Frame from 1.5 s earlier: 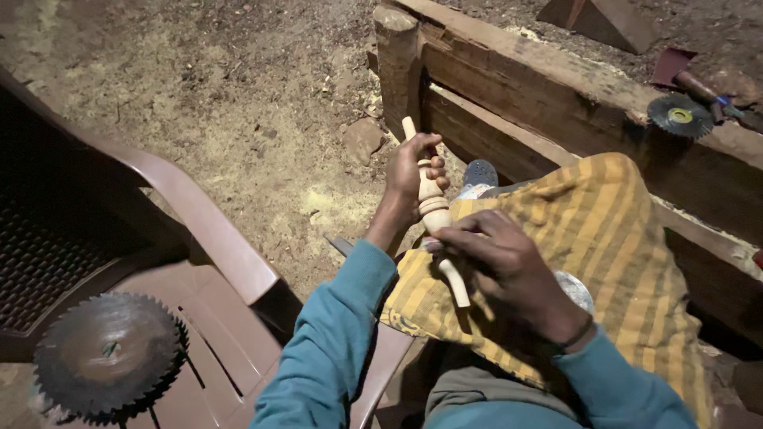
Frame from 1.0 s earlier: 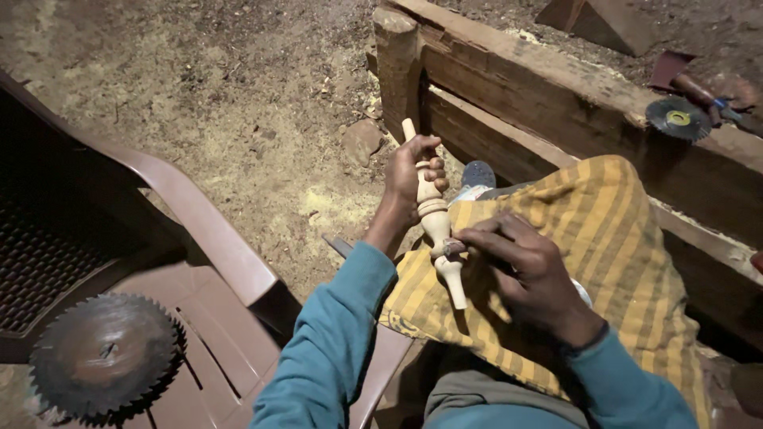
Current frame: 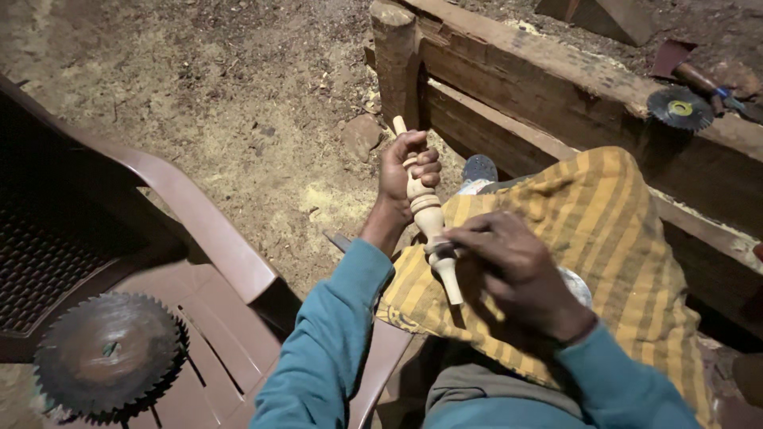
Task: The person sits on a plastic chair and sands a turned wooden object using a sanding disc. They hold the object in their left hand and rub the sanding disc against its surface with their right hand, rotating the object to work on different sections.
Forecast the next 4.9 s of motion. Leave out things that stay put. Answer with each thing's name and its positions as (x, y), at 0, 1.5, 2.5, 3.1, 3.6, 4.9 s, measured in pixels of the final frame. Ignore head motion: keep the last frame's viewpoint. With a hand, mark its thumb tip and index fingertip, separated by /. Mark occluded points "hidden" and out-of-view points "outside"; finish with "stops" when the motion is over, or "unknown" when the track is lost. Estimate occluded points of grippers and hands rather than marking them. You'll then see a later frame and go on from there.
small folded sanding disc piece: (442, 249) (467, 230) (456, 241) (452, 243) (447, 240) (460, 241)
left hand: (419, 132)/(414, 146) (430, 128)/(432, 146) (441, 137)/(439, 142) stops
right hand: (467, 257)/(449, 232) (480, 242)/(475, 220) (469, 249)/(458, 228) (468, 252)/(457, 228) (466, 247)/(454, 226) (480, 252)/(463, 227)

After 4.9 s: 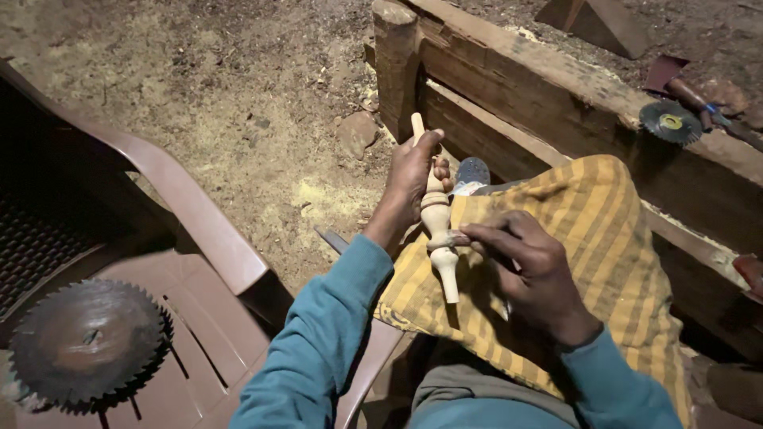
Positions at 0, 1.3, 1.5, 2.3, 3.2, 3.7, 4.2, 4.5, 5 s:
small folded sanding disc piece: (458, 240) (436, 240) (455, 240) (445, 236) (441, 246) (457, 248) (438, 244) (456, 237) (431, 244)
right hand: (477, 251)/(461, 225) (454, 250)/(440, 228) (468, 247)/(456, 226) (461, 241)/(450, 220) (465, 262)/(451, 237) (474, 258)/(461, 234) (458, 250)/(446, 229) (471, 245)/(459, 226) (454, 254)/(440, 234)

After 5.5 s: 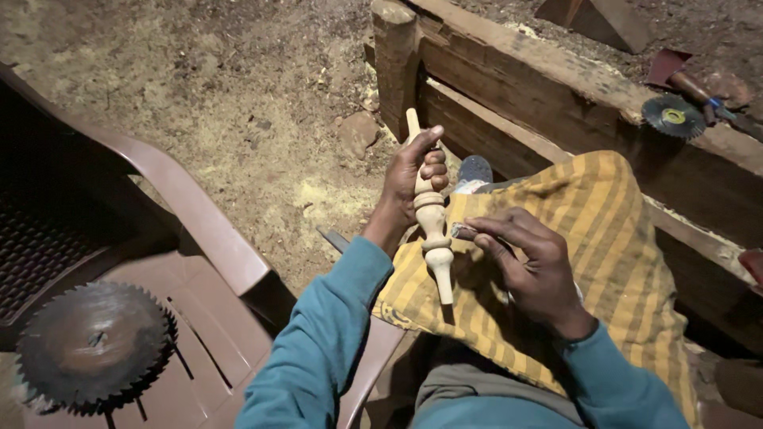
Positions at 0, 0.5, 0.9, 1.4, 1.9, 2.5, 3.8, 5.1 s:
small folded sanding disc piece: (465, 231) (453, 248) (450, 244) (426, 245) (438, 242) (436, 248) (470, 227) (435, 230)
left hand: (436, 131)/(429, 140) (439, 132)/(430, 140) (441, 135)/(432, 142) (441, 136)/(433, 144) (433, 134)/(427, 143) (433, 133)/(428, 143) (434, 126)/(432, 145) (455, 132)/(444, 140)
right hand: (480, 241)/(470, 222) (469, 256)/(455, 231) (464, 250)/(454, 230) (443, 264)/(434, 243) (464, 260)/(449, 235) (460, 256)/(447, 235) (483, 235)/(477, 218) (452, 242)/(442, 217)

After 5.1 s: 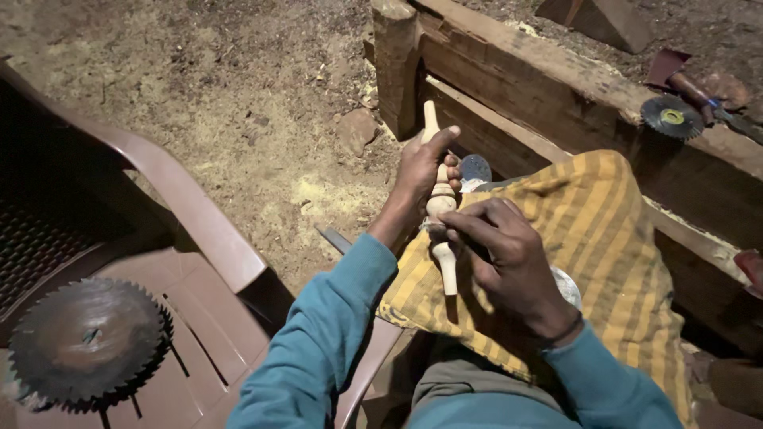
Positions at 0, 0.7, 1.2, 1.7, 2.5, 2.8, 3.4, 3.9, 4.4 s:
small folded sanding disc piece: (438, 228) (436, 230) (461, 232) (430, 232) (427, 236) (428, 233) (447, 229) (442, 238) (454, 236)
right hand: (455, 240)/(445, 215) (453, 248)/(447, 222) (477, 245)/(459, 218) (442, 254)/(436, 224) (449, 259)/(436, 227) (450, 255)/(441, 228) (465, 243)/(457, 219) (465, 253)/(451, 228) (471, 248)/(459, 225)

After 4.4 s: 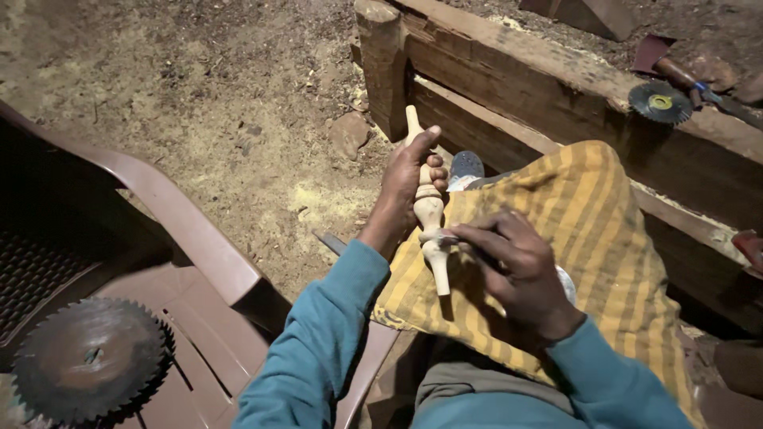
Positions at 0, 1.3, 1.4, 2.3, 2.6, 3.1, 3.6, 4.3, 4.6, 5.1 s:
small folded sanding disc piece: (445, 238) (427, 237) (437, 237) (461, 222) (463, 229) (449, 234) (425, 235) (428, 238) (452, 235) (423, 241)
right hand: (463, 250)/(449, 227) (443, 255)/(433, 233) (452, 249)/(443, 230) (476, 231)/(471, 213) (477, 237)/(469, 219) (463, 244)/(451, 224) (444, 250)/(435, 229) (446, 250)/(437, 230) (468, 252)/(455, 232) (447, 267)/(435, 234)

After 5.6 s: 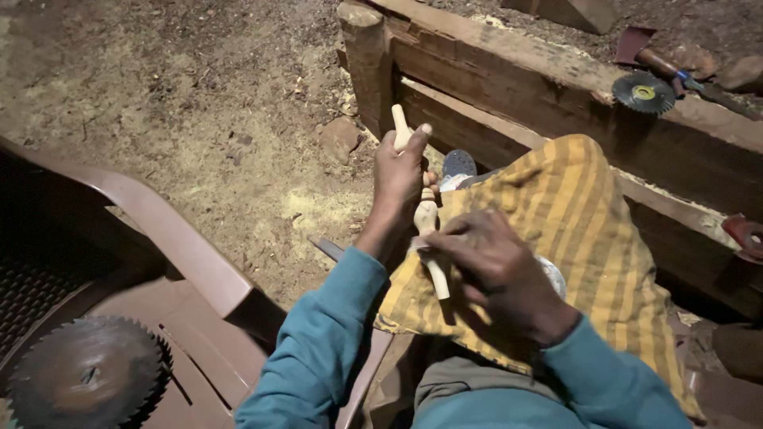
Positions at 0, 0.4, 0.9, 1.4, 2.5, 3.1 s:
right hand: (440, 271)/(423, 236) (451, 260)/(430, 232) (448, 251)/(436, 231) (433, 266)/(419, 238) (444, 249)/(428, 230) (443, 254)/(431, 228)

